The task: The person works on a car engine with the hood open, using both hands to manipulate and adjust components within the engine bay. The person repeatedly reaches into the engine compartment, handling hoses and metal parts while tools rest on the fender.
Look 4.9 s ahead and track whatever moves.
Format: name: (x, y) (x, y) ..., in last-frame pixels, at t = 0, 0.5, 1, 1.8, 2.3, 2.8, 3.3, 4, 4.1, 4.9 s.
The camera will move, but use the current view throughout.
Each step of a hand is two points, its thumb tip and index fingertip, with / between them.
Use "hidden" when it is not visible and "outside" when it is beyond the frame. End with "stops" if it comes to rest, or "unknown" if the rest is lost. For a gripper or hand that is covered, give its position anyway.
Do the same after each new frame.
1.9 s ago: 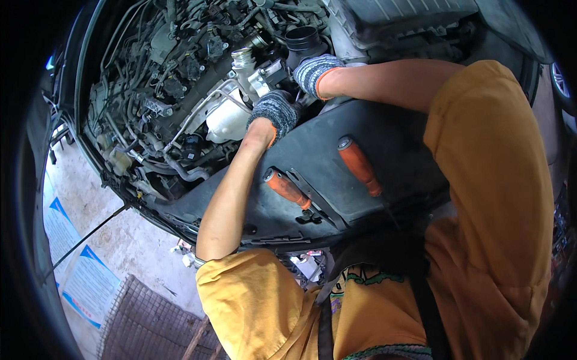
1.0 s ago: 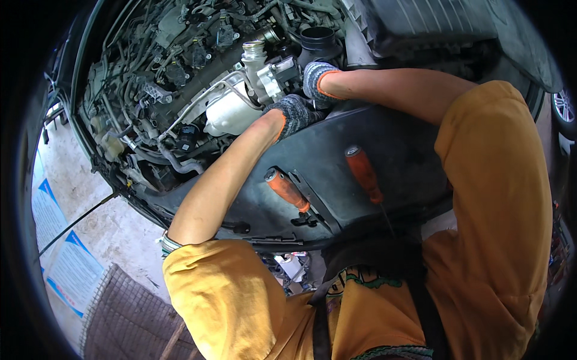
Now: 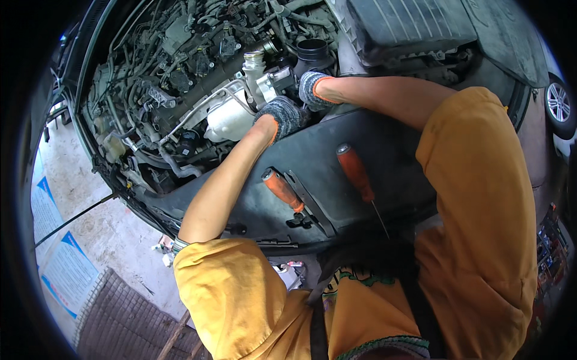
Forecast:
left hand: (309, 117)/(299, 117) (304, 107)/(290, 112) (309, 102)/(297, 108) (308, 130)/(301, 132) (316, 124)/(313, 129) (314, 126)/(312, 130) (315, 126)/(311, 131) (297, 99)/(288, 105) (298, 94)/(286, 100) (301, 68)/(292, 65)
right hand: (318, 106)/(315, 101) (316, 109)/(313, 102) (322, 110)/(310, 102) (324, 110)/(320, 106) (318, 100)/(316, 96) (323, 100)/(318, 97) (321, 107)/(315, 103) (316, 97)/(317, 91) (314, 98)/(317, 91) (308, 90)/(312, 86)

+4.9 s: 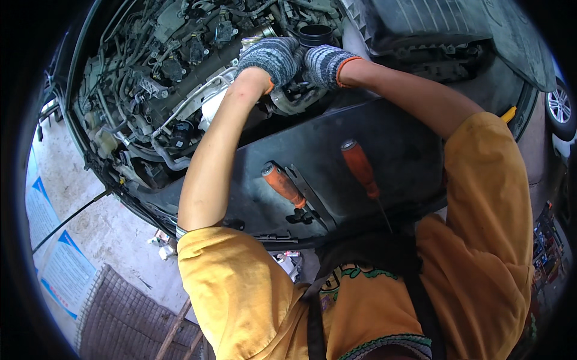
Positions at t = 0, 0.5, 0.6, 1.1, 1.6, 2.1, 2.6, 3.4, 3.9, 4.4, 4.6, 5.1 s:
left hand: (303, 52)/(292, 49) (304, 51)/(292, 45) (301, 50)/(292, 47) (297, 49)/(289, 45) (296, 45)/(286, 44) (301, 57)/(289, 58) (307, 89)/(297, 86) (275, 105)/(273, 105) (308, 101)/(308, 101) (316, 105)/(313, 109) (310, 110)/(312, 112) (316, 107)/(312, 108)
right hand: (310, 76)/(314, 72) (315, 72)/(314, 70) (315, 73)/(314, 71) (313, 77)/(314, 75) (307, 93)/(315, 89) (304, 87)/(309, 85) (313, 95)/(319, 89) (320, 91)/(321, 84) (319, 95)/(319, 84) (321, 93)/(325, 86) unknown

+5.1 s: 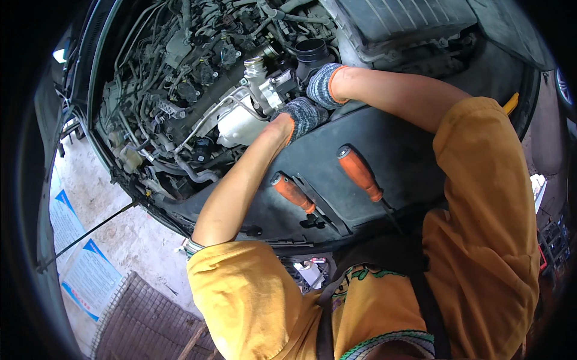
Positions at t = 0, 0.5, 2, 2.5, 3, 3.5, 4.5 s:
left hand: (320, 118)/(318, 120) (309, 118)/(308, 116) (291, 75)/(286, 72) (287, 68)/(287, 64) (286, 69)/(285, 65) (287, 68)/(287, 63) (294, 81)/(290, 81)
right hand: (324, 101)/(324, 96) (326, 97)/(325, 93) (312, 97)/(313, 92) (321, 99)/(322, 98) (317, 91)/(319, 89) (312, 90)/(315, 87) (315, 94)/(316, 90)

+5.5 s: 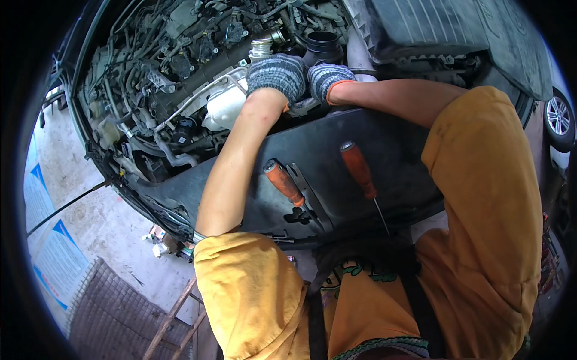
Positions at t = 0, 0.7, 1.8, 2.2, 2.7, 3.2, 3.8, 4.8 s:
left hand: (300, 73)/(295, 71) (301, 79)/(296, 77) (318, 107)/(311, 105) (317, 110)/(310, 108) (316, 110)/(316, 108) (298, 69)/(295, 72) (310, 53)/(303, 48) (295, 56)/(298, 51)

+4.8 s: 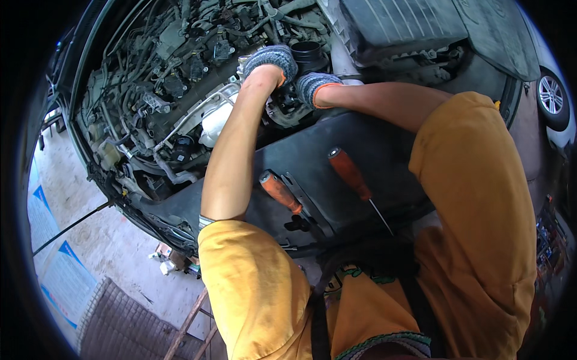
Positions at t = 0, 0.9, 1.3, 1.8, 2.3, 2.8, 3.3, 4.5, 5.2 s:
left hand: (280, 70)/(283, 65) (286, 86)/(284, 77) (291, 85)/(284, 77) (287, 81)/(284, 72) (303, 105)/(292, 93) (307, 116)/(302, 114) (308, 125)/(299, 123) (245, 132)/(240, 127) (251, 128)/(246, 123)
right hand: (302, 91)/(305, 90) (306, 93)/(304, 92) (309, 91)/(307, 90) (306, 90)/(306, 89) (305, 96)/(301, 93) (313, 102)/(306, 96) (314, 105)/(312, 99) (336, 90)/(334, 88) (342, 89)/(341, 87)

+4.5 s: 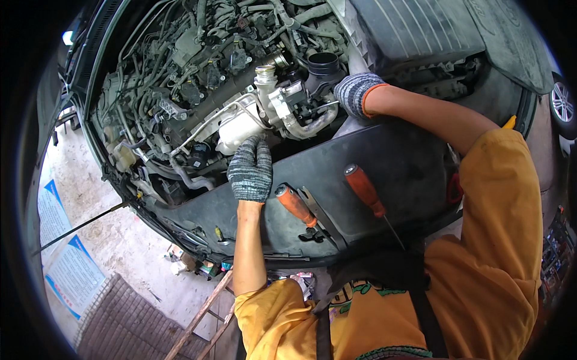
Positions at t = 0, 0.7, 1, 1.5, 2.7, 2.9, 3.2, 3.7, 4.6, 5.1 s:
small silver metal wrench: (327, 104) (336, 101) (330, 105) (328, 103) (335, 102) stops
left hand: (262, 144)/(257, 138) (267, 140)/(263, 134) (268, 144)/(264, 137) (271, 135)/(268, 131) (339, 77)/(336, 49) (344, 75)/(341, 52) (344, 74)/(339, 54) (334, 85)/(342, 52) (323, 79)/(345, 67) (322, 80)/(345, 67)
right hand: (353, 103)/(351, 100) (359, 100)/(358, 98) (349, 99)/(347, 98) (350, 99)/(349, 98) (356, 98)/(352, 96) (356, 97)/(352, 97) (356, 102)/(356, 101) (360, 104)/(359, 101) (333, 85)/(336, 83) (353, 100)/(353, 96)

